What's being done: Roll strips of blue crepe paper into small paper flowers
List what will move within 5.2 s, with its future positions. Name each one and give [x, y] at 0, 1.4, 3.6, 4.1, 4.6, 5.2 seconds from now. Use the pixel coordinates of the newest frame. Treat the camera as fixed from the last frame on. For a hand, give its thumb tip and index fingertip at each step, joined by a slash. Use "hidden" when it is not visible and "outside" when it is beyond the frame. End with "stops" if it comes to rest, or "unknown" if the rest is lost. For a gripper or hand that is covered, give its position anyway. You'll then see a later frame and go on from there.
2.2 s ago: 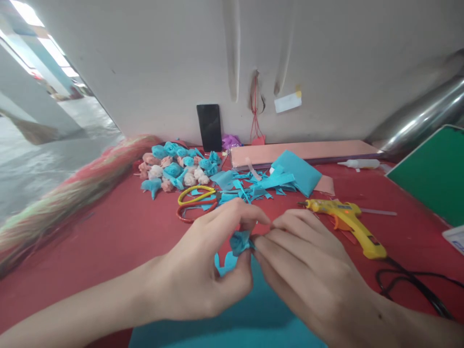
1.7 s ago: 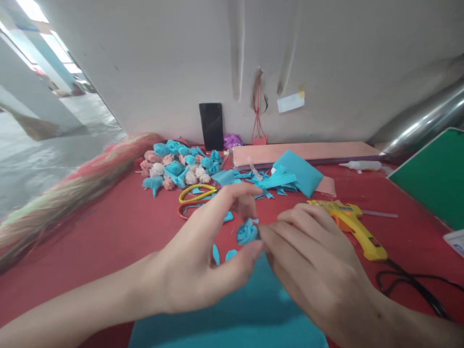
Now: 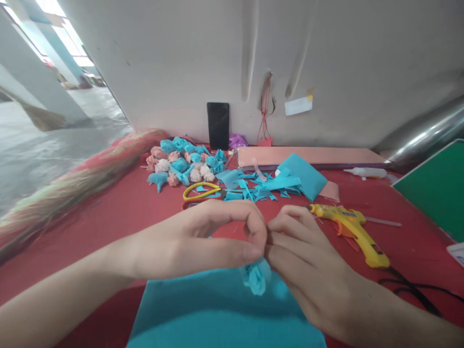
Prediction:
blue crepe paper flower on a wire stem: [257, 276] [273, 215] [266, 234] [263, 235] [266, 233] [291, 250]
left hand: [261, 250]/[259, 264] [267, 221]/[258, 213] unknown
right hand: [275, 253]/[246, 258] [271, 229]/[268, 272] [258, 244]/[253, 292] [253, 248]/[245, 298] [257, 247]/[239, 293] [275, 254]/[255, 290]

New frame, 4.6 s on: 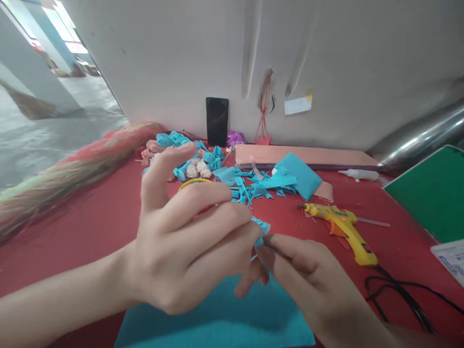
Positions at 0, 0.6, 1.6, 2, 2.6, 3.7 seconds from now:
blue crepe paper flower on a wire stem: [261, 230] [285, 247] [278, 245] [287, 251] [273, 227] [285, 266]
right hand: [251, 244]/[231, 289] [270, 250]/[248, 286] [276, 241]/[259, 258] [275, 254]/[249, 259] [264, 237]/[252, 259] [272, 248]/[240, 247]

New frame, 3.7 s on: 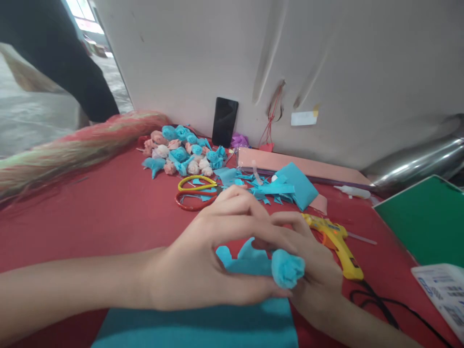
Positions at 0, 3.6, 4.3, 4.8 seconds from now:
blue crepe paper flower on a wire stem: [287, 269] [295, 212] [290, 191] [290, 195]
right hand: [275, 251]/[245, 247] [280, 215]/[267, 227] [278, 202]/[273, 213] [279, 215]/[268, 238]

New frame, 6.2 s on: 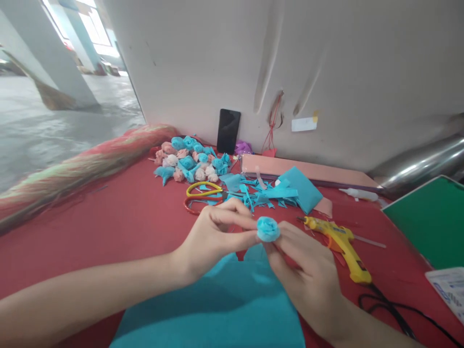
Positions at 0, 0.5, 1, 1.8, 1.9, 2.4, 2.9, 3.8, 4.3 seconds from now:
blue crepe paper flower on a wire stem: [268, 229] [248, 241] [220, 284] [220, 287] [220, 287] [221, 286] [290, 259] [294, 223] [287, 231]
blue crepe paper petal: [205, 249] [205, 249] [205, 249] [208, 249] [205, 249] [199, 266] [240, 217] [265, 192] [273, 204]
left hand: [266, 237]/[270, 239] [213, 227]/[226, 229] [198, 244]/[203, 246] [195, 247]/[205, 248] [194, 246]/[204, 247] [192, 257]/[214, 259] [230, 212]/[236, 221] [262, 191]/[270, 200] [275, 208]/[292, 219]
right hand: [265, 239]/[255, 253] [255, 243]/[246, 243] [234, 276]/[225, 265] [233, 277]/[224, 269] [232, 279]/[224, 269] [234, 277]/[226, 268] [277, 242]/[256, 240] [291, 227]/[276, 234] [288, 228]/[282, 248]

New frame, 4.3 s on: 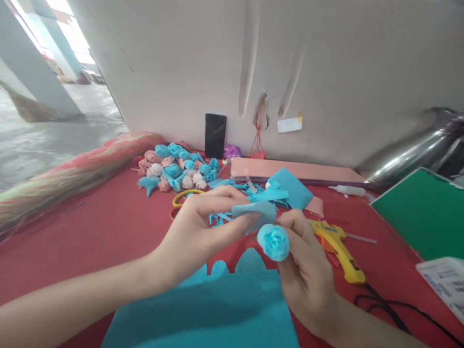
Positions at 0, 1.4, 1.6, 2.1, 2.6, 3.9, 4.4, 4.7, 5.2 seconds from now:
blue crepe paper flower on a wire stem: [273, 242] [263, 239] [260, 230] [254, 210] [258, 215] [262, 211] [263, 218] [261, 220] [263, 222]
blue crepe paper petal: [256, 214] [264, 220] [260, 215] [260, 220] [260, 223] [261, 231] [260, 236] [261, 238] [258, 231]
left hand: [258, 218]/[275, 231] [250, 234]/[256, 268] [252, 233]/[246, 268] [261, 225]/[275, 236] [262, 225]/[273, 241] [263, 223]/[272, 248] [265, 230]/[272, 248] [261, 229]/[266, 246] [265, 232]/[264, 254]
right hand: [275, 238]/[268, 262] [254, 232]/[253, 251] [255, 229]/[255, 213] [262, 230]/[257, 237] [257, 231]/[249, 233] [261, 230]/[253, 237] [259, 235]/[253, 245] [255, 238]/[247, 244] [251, 239]/[241, 245]

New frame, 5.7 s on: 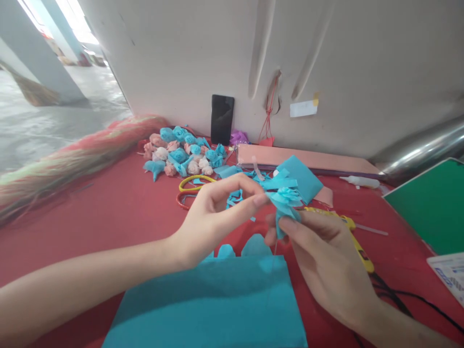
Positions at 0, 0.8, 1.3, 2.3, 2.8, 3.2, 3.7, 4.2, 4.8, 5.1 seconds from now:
blue crepe paper flower on a wire stem: [286, 199] [275, 210] [275, 217] [271, 240] [273, 262] [282, 225] [290, 192] [288, 196] [292, 204] [292, 210]
blue crepe paper petal: [284, 211] [280, 221] [280, 226] [281, 230] [284, 221] [286, 213] [289, 204] [288, 209] [290, 214] [290, 220]
left hand: [268, 197]/[264, 216] [262, 209]/[265, 234] [263, 215]/[262, 235] [263, 244]/[292, 207] unknown
right hand: [274, 218]/[263, 229] [259, 225]/[255, 248] [261, 231]/[257, 258] [275, 245]/[273, 273] unknown

